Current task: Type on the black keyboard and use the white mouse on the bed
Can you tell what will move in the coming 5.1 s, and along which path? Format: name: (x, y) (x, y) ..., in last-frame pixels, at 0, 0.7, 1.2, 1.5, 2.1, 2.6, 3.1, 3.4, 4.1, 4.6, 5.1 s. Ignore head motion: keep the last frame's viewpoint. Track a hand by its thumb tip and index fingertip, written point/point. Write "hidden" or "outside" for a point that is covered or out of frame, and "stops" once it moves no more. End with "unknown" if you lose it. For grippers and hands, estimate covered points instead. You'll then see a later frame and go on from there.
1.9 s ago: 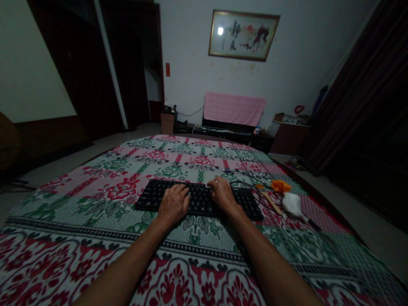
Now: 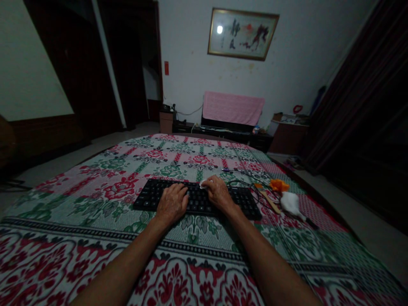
small white wipe: (201, 185) (204, 185) (212, 184) (211, 185) (211, 186) (212, 186) (211, 187) (212, 186) (211, 186) (214, 186) (200, 184)
right hand: (209, 187)/(202, 186) (210, 186)/(203, 184) (216, 187)/(211, 185) (214, 187)/(211, 186) (214, 188)/(210, 187) (215, 189)/(210, 187) (215, 189)/(210, 187) (216, 188)/(211, 187) (216, 189)/(211, 187) (220, 189)/(215, 188) (204, 188)/(198, 187)

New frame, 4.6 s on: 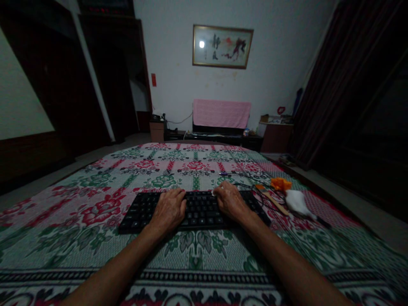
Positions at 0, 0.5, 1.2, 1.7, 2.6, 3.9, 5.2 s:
small white wipe: (214, 193) (198, 192) (198, 194) (200, 190) (200, 190) (206, 192) (211, 192)
right hand: (220, 195)/(214, 195) (203, 196)/(196, 196) (204, 197)/(197, 198) (206, 194)/(198, 193) (207, 195)/(197, 193) (212, 193)/(205, 195) (218, 192)/(211, 194)

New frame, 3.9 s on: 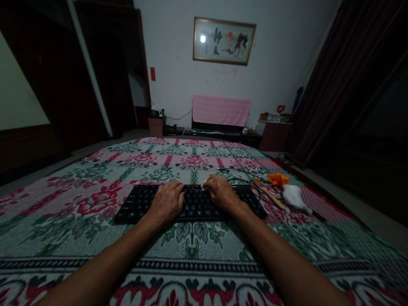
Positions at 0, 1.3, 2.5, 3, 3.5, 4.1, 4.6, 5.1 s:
small white wipe: (203, 185) (209, 186) (214, 188) (213, 189) (214, 188) (215, 189) (207, 187) (203, 189)
right hand: (210, 187)/(203, 188) (216, 186)/(209, 188) (222, 192)/(212, 192) (220, 192)/(211, 192) (220, 193)/(212, 192) (221, 194)/(213, 192) (212, 191)/(204, 190) (208, 194)/(201, 194)

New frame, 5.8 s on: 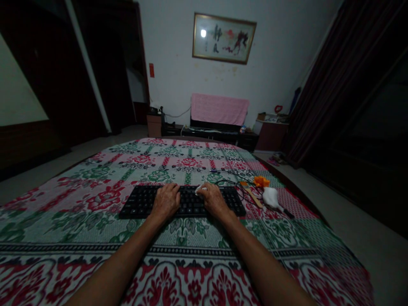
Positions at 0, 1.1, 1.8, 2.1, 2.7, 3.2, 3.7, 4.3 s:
small white wipe: (199, 189) (192, 193) (192, 190) (194, 189) (196, 190) (211, 181) stops
left hand: (179, 193)/(181, 188) (188, 194)/(192, 193) (187, 192)/(189, 191) (190, 194)/(195, 190) (185, 199)/(198, 193) (182, 194)/(186, 187) (180, 197)/(179, 190) (180, 198)/(180, 189)
right hand: (204, 194)/(196, 194) (196, 194)/(191, 189) (195, 191)/(193, 191) (194, 191)/(189, 188) (194, 194)/(192, 187) (212, 184)/(208, 179) (215, 187)/(213, 180) (214, 186)/(208, 182)

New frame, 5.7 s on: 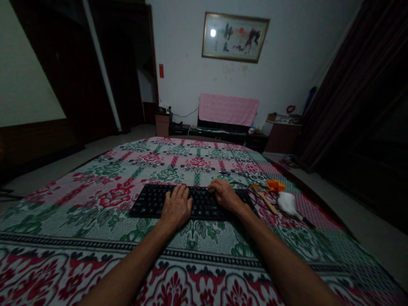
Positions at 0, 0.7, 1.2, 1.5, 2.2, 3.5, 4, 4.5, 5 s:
small white wipe: (210, 189) (213, 190) (215, 187) (214, 190) (218, 187) (214, 197) stops
right hand: (217, 190)/(208, 190) (218, 191)/(211, 191) (220, 190)/(212, 188) (219, 192)/(212, 190) (219, 188)/(213, 183) (221, 204)/(213, 202) stops

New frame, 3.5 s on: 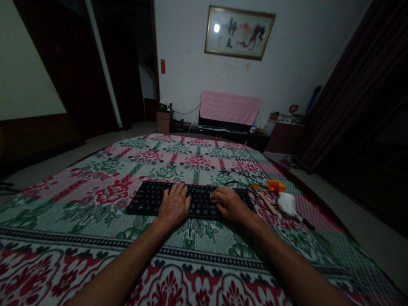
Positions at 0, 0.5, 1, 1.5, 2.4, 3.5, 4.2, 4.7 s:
small white wipe: (212, 196) (210, 198) (209, 197) (211, 196) (217, 187) (218, 199) (216, 194) (213, 194)
left hand: (188, 197)/(188, 188) (188, 197)/(188, 188) (188, 197)/(188, 188) (188, 197)/(188, 188) (188, 197)/(188, 188) (188, 198)/(188, 189) (190, 196)/(190, 188) (187, 215)/(191, 193)
right hand: (220, 203)/(211, 201) (218, 203)/(210, 200) (216, 202)/(207, 200) (218, 202)/(209, 199) (223, 193)/(215, 188) (221, 201)/(214, 201) (221, 197)/(214, 195) (220, 199)/(212, 195)

